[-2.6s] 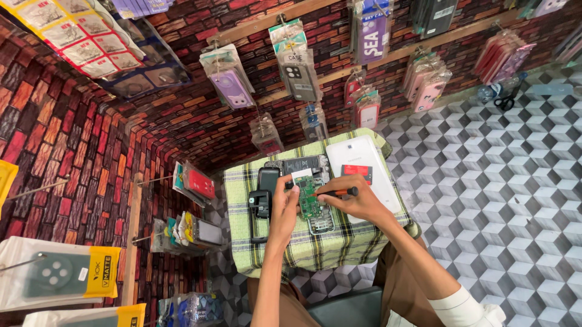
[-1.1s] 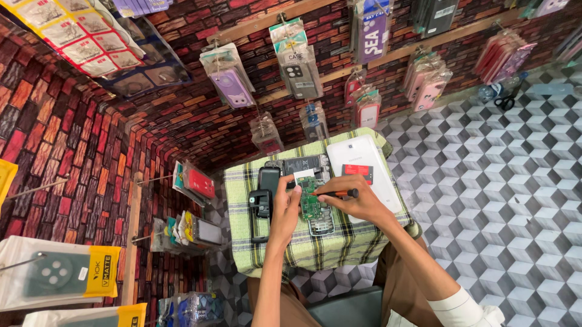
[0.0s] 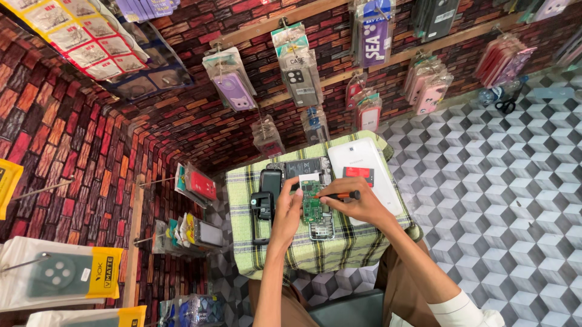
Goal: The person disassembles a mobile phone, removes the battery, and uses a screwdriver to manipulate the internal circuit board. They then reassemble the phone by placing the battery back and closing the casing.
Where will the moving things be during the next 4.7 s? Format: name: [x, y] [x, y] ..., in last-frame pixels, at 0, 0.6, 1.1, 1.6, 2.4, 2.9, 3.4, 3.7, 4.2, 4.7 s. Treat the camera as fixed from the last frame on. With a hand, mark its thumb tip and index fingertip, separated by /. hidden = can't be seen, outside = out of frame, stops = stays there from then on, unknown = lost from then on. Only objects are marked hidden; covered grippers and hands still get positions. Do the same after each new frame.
orange and black screwdriver: [340, 195] [341, 195] [341, 195] [339, 195] [344, 192] [354, 183] [347, 181] [346, 184] [347, 188] [344, 184]
green circuit board: [311, 199] [312, 199] [310, 199] [310, 199] [310, 201] [307, 200] [306, 201] [302, 201] [291, 206] [294, 209]
left hand: [300, 191]/[303, 178] [301, 190]/[303, 179] [300, 190]/[303, 179] [300, 190]/[302, 179] [300, 191]/[304, 180] [304, 192]/[297, 177] [305, 192]/[299, 177] [301, 193]/[295, 177] [287, 194]/[291, 183] [294, 198]/[293, 189]
right hand: [323, 201]/[319, 194] [323, 200]/[319, 193] [322, 200]/[319, 193] [322, 200]/[319, 194] [326, 196]/[322, 190] [335, 181]/[339, 185] [329, 184]/[342, 179] [332, 181]/[343, 186] [336, 180]/[347, 179] [337, 179]/[338, 178]

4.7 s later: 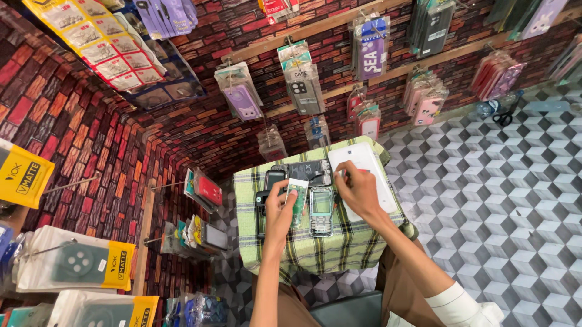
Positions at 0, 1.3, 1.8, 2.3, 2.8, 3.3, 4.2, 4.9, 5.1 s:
orange and black screwdriver: [344, 179] [359, 174] [358, 175] [359, 175] [360, 175] [358, 178] hidden hidden hidden
green circuit board: [296, 202] [323, 201] [322, 203] [320, 210] stops
black hollow phone frame: [261, 213] [261, 213] [261, 213] [270, 200] [269, 203] [290, 197] [298, 200] hidden hidden
left hand: [296, 191]/[296, 183] [318, 197]/[310, 187] [318, 194]/[306, 183] [285, 200]/[261, 188] [282, 203]/[264, 189] [296, 203]/[283, 191] [307, 202]/[296, 191] [325, 204]/[305, 186] [319, 199]/[309, 182]
right hand: [337, 174]/[338, 173] [361, 160]/[364, 161] [360, 161]/[363, 162] [361, 160]/[363, 162] [362, 160]/[363, 162] [356, 162]/[359, 163] [331, 182]/[334, 181] [328, 184]/[333, 183] [328, 189]/[331, 186]

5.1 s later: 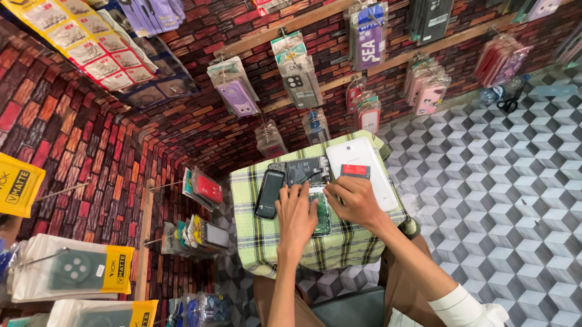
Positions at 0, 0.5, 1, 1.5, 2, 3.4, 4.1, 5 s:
green circuit board: [321, 211] [322, 211] [318, 192] [322, 184] [322, 184] [267, 193] [260, 193] [305, 194]
white phone front housing with keypad: [322, 213] [322, 212] [319, 190] [322, 183] [322, 183] [265, 194] [258, 193] [303, 194]
black hollow phone frame: hidden hidden hidden [286, 231] [286, 231] [292, 218] [297, 196] [315, 172]
left hand: [317, 200]/[306, 183] [329, 202]/[312, 181] [312, 178]/[306, 170] [293, 177]/[306, 172] [298, 175]/[310, 171] [259, 186]/[256, 179] [253, 189]/[251, 181] [295, 181]/[301, 177]
right hand: [326, 191]/[328, 188] [330, 189]/[332, 189] [323, 183]/[326, 170] [326, 188]/[324, 165] [327, 188]/[324, 167] [299, 251]/[297, 232] [324, 215]/[317, 208] [337, 192]/[336, 183]

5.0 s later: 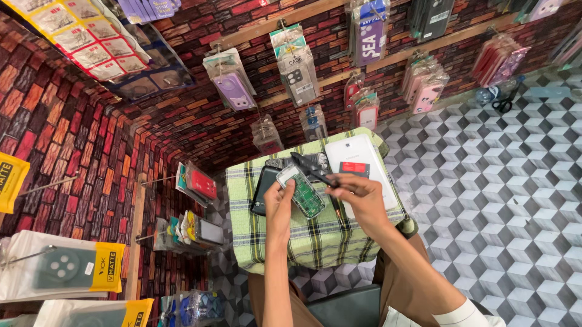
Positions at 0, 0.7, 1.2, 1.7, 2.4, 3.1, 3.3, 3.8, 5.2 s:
orange and black screwdriver: [337, 208] [337, 208] [337, 208] [324, 188] [334, 174] [330, 181] [333, 184] stops
green circuit board: [303, 193] [308, 206] [309, 214] stops
white phone front housing with keypad: [302, 193] [308, 207] [309, 214] stops
black hollow phone frame: [314, 171] [321, 171] [322, 169] [294, 179] [286, 184] [288, 185] [289, 184] [289, 186] [284, 184]
left hand: [293, 179]/[299, 175] [305, 187]/[295, 178] [304, 183]/[293, 171] [277, 159]/[297, 156] [259, 165]/[296, 162] [261, 168]/[298, 164] [260, 169]/[297, 164] [263, 168]/[300, 167] [253, 171]/[289, 166]
right hand: [335, 191]/[334, 181] [342, 186]/[337, 180] [344, 181]/[339, 175] [320, 201]/[327, 196] [338, 179]/[343, 180] [321, 197]/[325, 190] [321, 197]/[322, 192] [318, 203]/[317, 198] [323, 196]/[323, 192]

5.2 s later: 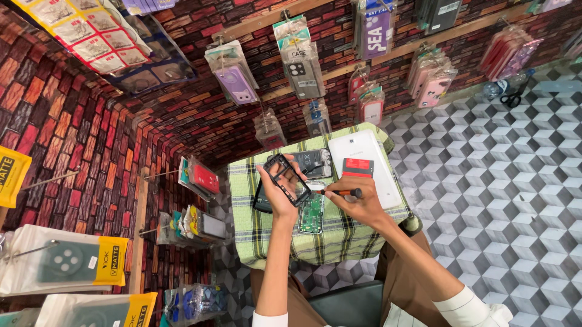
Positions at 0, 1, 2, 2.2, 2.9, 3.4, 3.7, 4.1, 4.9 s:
orange and black screwdriver: [342, 193] [351, 184] [349, 180] [349, 181] [354, 182] stops
black hollow phone frame: [287, 180] [298, 183] [310, 184] [310, 184] [311, 185] [312, 186] [312, 186] [312, 185] [315, 173]
left hand: [256, 167]/[292, 162] [273, 162]/[310, 166] [291, 161]/[322, 161] [291, 161]/[323, 162] [296, 163]/[327, 162] [296, 163]/[328, 162] [296, 162]/[328, 162] [297, 163]/[327, 161] [302, 160]/[315, 163]
right hand: [328, 193]/[327, 189] [336, 186]/[335, 177] [340, 180]/[338, 169] [340, 179]/[338, 168] [350, 175]/[345, 171] [349, 176]/[344, 173] [350, 176]/[345, 171] [348, 176]/[343, 171] [346, 181]/[342, 173]

